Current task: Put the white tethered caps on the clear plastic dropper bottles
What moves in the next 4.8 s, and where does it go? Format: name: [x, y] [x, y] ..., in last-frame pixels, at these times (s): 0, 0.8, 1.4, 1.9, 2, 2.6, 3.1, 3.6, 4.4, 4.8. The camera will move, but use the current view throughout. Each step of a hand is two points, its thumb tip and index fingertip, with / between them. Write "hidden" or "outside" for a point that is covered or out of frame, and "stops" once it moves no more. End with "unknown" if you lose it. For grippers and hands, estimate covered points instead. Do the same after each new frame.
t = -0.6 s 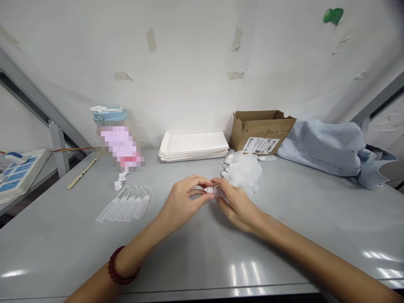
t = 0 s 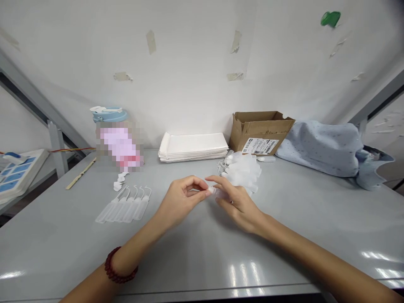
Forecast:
clear plastic dropper bottle: [218, 193] [217, 190] [216, 193] [218, 190] [216, 189] [216, 192] [248, 160] hidden hidden hidden
white tethered cap: [211, 190] [207, 190] [207, 191] [208, 189] [207, 188] [207, 191] [239, 155] hidden hidden hidden
left hand: [212, 191]/[209, 190] [211, 194]/[212, 196] [210, 189]/[207, 205] [210, 193]/[212, 197] [210, 191]/[211, 198] [207, 193]/[210, 201] [138, 163]/[141, 163] [115, 176]/[116, 176] [126, 183]/[121, 186] [126, 182]/[121, 183]
right hand: [223, 200]/[206, 180] [215, 192]/[211, 188] [216, 196]/[209, 191] [213, 190]/[208, 198] [213, 192]/[209, 194] [213, 194]/[209, 196] [243, 156]/[239, 150] [206, 195]/[199, 192] [139, 215]/[151, 198] [147, 208]/[148, 196]

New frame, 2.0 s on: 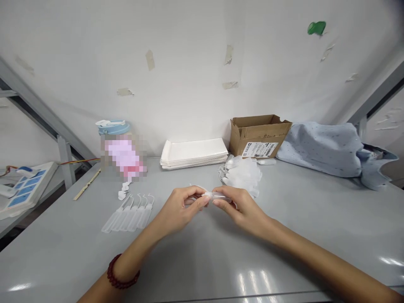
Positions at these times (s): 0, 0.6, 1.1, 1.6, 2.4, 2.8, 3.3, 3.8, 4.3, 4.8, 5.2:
clear plastic dropper bottle: [217, 196] [216, 198] [248, 164] hidden hidden hidden hidden hidden hidden hidden hidden
clear plastic dropper bottle: [145, 218] [145, 218] [145, 218] [145, 218] [145, 218] [145, 211] [157, 196] [194, 189] [203, 203] [209, 204] [210, 202]
white tethered cap: [208, 195] [208, 198] [238, 160] hidden hidden hidden hidden hidden hidden hidden hidden
white tethered cap: hidden hidden hidden hidden hidden hidden [154, 172] [177, 173] [201, 192] [205, 196] [203, 199]
left hand: [210, 198]/[212, 204] [208, 199]/[211, 208] [141, 172]/[144, 172] [120, 185]/[121, 185] [130, 192]/[125, 195] [130, 191]/[125, 193] [156, 171]/[152, 178] [178, 173]/[179, 177] [202, 188]/[205, 195] [206, 193]/[208, 200] [206, 200]/[210, 200]
right hand: [214, 199]/[210, 200] [214, 201]/[210, 202] [243, 161]/[238, 155] [207, 202]/[200, 198] [142, 223]/[154, 206] [151, 217]/[152, 205] [160, 197]/[157, 194] [188, 188]/[196, 182] [197, 207]/[207, 201] [201, 204]/[212, 206] [207, 205]/[209, 202]

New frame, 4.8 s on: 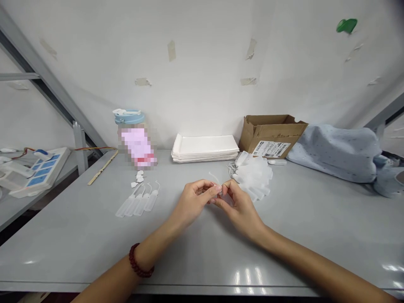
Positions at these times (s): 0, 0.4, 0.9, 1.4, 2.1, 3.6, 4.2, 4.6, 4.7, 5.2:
clear plastic dropper bottle: [224, 196] [224, 195] [225, 197] [224, 199] [228, 200] [222, 186] stops
white tethered cap: [219, 189] [217, 191] [219, 196] [218, 197] [221, 198] [214, 187] stops
left hand: [221, 186]/[222, 193] [221, 192]/[223, 193] [222, 197]/[223, 196] [221, 191]/[219, 204] [225, 199]/[225, 200] [216, 185]/[215, 200] [216, 191]/[216, 198] [212, 192]/[217, 196] [214, 192]/[217, 194] [215, 190]/[217, 195]
right hand: [214, 197]/[225, 199] [219, 198]/[222, 195] [219, 203]/[222, 197] [216, 204]/[221, 198] [213, 207]/[225, 194] [225, 189]/[218, 186] [224, 185]/[224, 195] [223, 182]/[235, 195] [223, 182]/[232, 195] [224, 188]/[218, 186]

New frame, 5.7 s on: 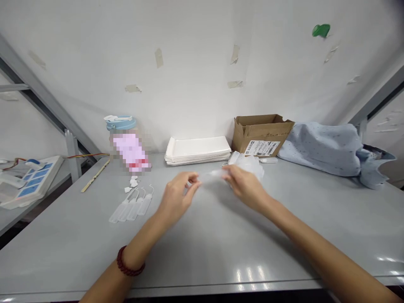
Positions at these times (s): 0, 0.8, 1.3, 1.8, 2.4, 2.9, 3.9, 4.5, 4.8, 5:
clear plastic dropper bottle: [218, 174] [251, 159] hidden hidden hidden hidden hidden hidden hidden hidden
clear plastic dropper bottle: [145, 205] [145, 205] [145, 205] [145, 205] [194, 189] [215, 196] [217, 199] stops
white tethered cap: [134, 183] hidden hidden hidden [169, 176] [205, 189] [210, 199] stops
left hand: [196, 181]/[197, 178] [134, 184]/[133, 183] [138, 182]/[132, 186] [139, 169]/[136, 171] [174, 175]/[172, 177] [210, 193]/[208, 192] [211, 204]/[212, 202] [213, 201]/[213, 202] [212, 202]/[218, 201] [213, 200]/[218, 195]
right hand: [225, 174]/[222, 171] [246, 157]/[247, 154] [230, 169]/[227, 165] [138, 230]/[149, 194] [203, 201]/[187, 181] [224, 206]/[208, 189] [225, 206]/[209, 196] [224, 207]/[213, 199] [223, 209]/[218, 200] [223, 210]/[217, 200]

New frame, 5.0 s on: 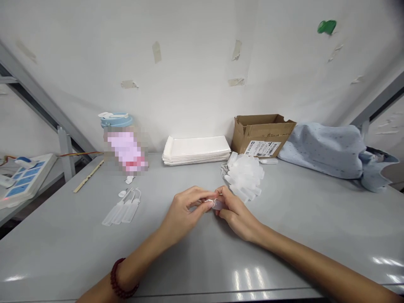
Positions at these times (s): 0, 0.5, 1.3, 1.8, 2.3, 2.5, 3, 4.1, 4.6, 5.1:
clear plastic dropper bottle: [218, 204] [217, 205] [215, 196] [214, 196] [216, 198] [214, 199] [217, 199] hidden hidden hidden
white tethered cap: [211, 203] [211, 205] [205, 196] [206, 196] [207, 201] [206, 200] [208, 201] hidden hidden hidden
white tethered cap: [122, 194] [122, 194] [122, 194] [122, 194] [122, 194] [122, 194] [122, 194] [122, 194] [121, 197] [146, 187]
left hand: [212, 203]/[218, 198] [214, 202]/[213, 208] [208, 192]/[207, 208] [209, 200]/[211, 199] [210, 202]/[206, 217] [208, 203]/[206, 213] [212, 202]/[209, 214] [114, 180]/[118, 177] [124, 193]/[120, 195] [121, 196]/[120, 197]
right hand: [222, 213]/[216, 202] [224, 212]/[218, 205] [220, 201]/[214, 189] [219, 196]/[212, 195] [221, 198]/[214, 194] [219, 198]/[215, 201] [220, 194]/[216, 199] [238, 174]/[237, 167] [148, 234]/[151, 211] [119, 237]/[134, 205]

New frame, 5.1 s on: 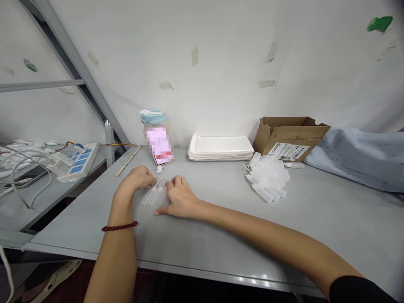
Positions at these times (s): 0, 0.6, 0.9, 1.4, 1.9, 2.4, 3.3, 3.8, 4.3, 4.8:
clear plastic dropper bottle: [162, 196] [224, 183] [228, 189] [227, 189] [231, 190] [234, 191] [236, 196] stops
white tethered cap: [178, 176] [212, 167] [221, 175] [224, 176] [228, 180] [230, 182] [231, 189] [231, 191] stops
left hand: [154, 182]/[153, 183] [215, 168]/[215, 166] [222, 172]/[222, 172] [224, 176]/[222, 175] [226, 178]/[225, 178] [229, 182]/[227, 175] [230, 190]/[228, 180] [231, 192]/[233, 194] stops
right hand: [154, 216]/[164, 191] [227, 192]/[218, 172] [232, 197]/[221, 174] [233, 197]/[218, 176] [234, 200]/[225, 180] [230, 183]/[231, 190] [230, 188]/[235, 198] stops

